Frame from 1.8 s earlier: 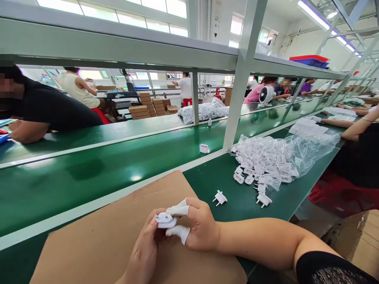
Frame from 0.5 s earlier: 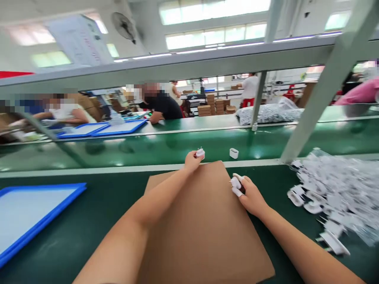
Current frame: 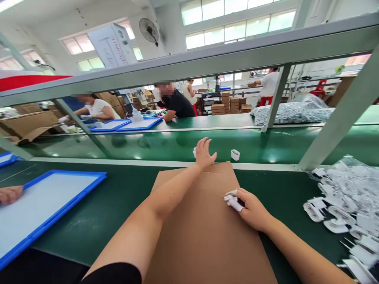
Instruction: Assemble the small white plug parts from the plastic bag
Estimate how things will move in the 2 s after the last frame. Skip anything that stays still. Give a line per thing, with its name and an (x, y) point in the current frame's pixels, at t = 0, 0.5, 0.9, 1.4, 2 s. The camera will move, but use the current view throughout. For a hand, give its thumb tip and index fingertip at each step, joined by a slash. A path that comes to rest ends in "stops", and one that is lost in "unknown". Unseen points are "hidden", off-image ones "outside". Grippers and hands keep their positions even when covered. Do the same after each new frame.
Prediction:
white charger housing: (235, 155) (231, 156) (221, 187) (213, 192) (212, 193)
white two-pin plug cap: (230, 199) (243, 188) (241, 188) (225, 192) (229, 194)
left hand: (215, 154)/(210, 139) (227, 158)/(230, 153) (229, 195)/(233, 189) (231, 202)/(230, 196) (232, 204)/(232, 199)
right hand: (229, 199)/(226, 201) (237, 186)/(236, 188) (239, 186)/(240, 186) (230, 193)/(229, 187) (230, 195)/(229, 190)

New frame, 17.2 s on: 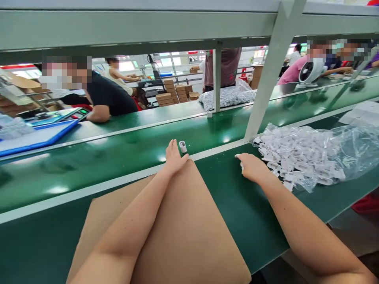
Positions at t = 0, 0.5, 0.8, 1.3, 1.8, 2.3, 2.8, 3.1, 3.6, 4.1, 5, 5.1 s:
white charger housing: (183, 147) (170, 150) (159, 150) (186, 156) (179, 187) (174, 192) (165, 197) (170, 194) (172, 195) (169, 196) (171, 161) (164, 151)
white two-pin plug cap: hidden (210, 181) (198, 175) (200, 173) (204, 179) (182, 182) (162, 195) (165, 192) (170, 192) (170, 194) (173, 158) (163, 148)
left hand: (186, 154)/(177, 139) (179, 152)/(174, 141) (172, 148)/(169, 141) (201, 158)/(204, 147) (194, 190)/(197, 176) (196, 195)/(195, 189) (193, 195)/(192, 194) (194, 194)/(193, 192) (195, 194)/(193, 193) (195, 194)/(193, 193) (178, 164)/(176, 162) (169, 154)/(166, 152)
right hand: (244, 168)/(236, 158) (218, 185)/(208, 176) (209, 175)/(206, 166) (210, 175)/(209, 165) (220, 181)/(209, 174) (206, 179)/(202, 173) (190, 189)/(188, 190) (189, 187)/(183, 184) (189, 187)/(188, 189) (191, 186)/(190, 186) (195, 175)/(194, 170) (194, 177)/(192, 173)

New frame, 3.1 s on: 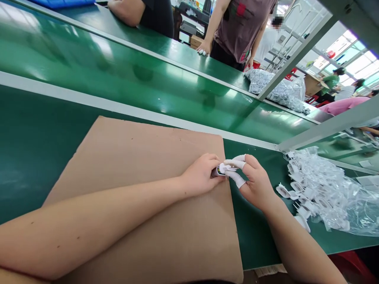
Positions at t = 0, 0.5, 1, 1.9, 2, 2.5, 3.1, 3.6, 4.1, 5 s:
white charger housing: (219, 170) (216, 171) (218, 172) (265, 142) (244, 120) (228, 108) (90, 101) stops
white two-pin plug cap: (223, 168) (220, 169) (222, 171) (262, 138) (242, 114) (228, 100) hidden hidden hidden hidden
left hand: (226, 178)/(224, 175) (225, 178)/(223, 175) (227, 179)/(223, 176) (213, 136)/(211, 131) (206, 119)/(203, 115) (203, 105)/(194, 84) (202, 125)/(210, 120) (205, 130)/(213, 130) unknown
right hand: (230, 170)/(224, 163) (227, 170)/(223, 170) (227, 169)/(225, 168) (237, 161)/(230, 153) (234, 162)/(229, 155) (235, 161)/(227, 154) (225, 172)/(223, 158) unknown

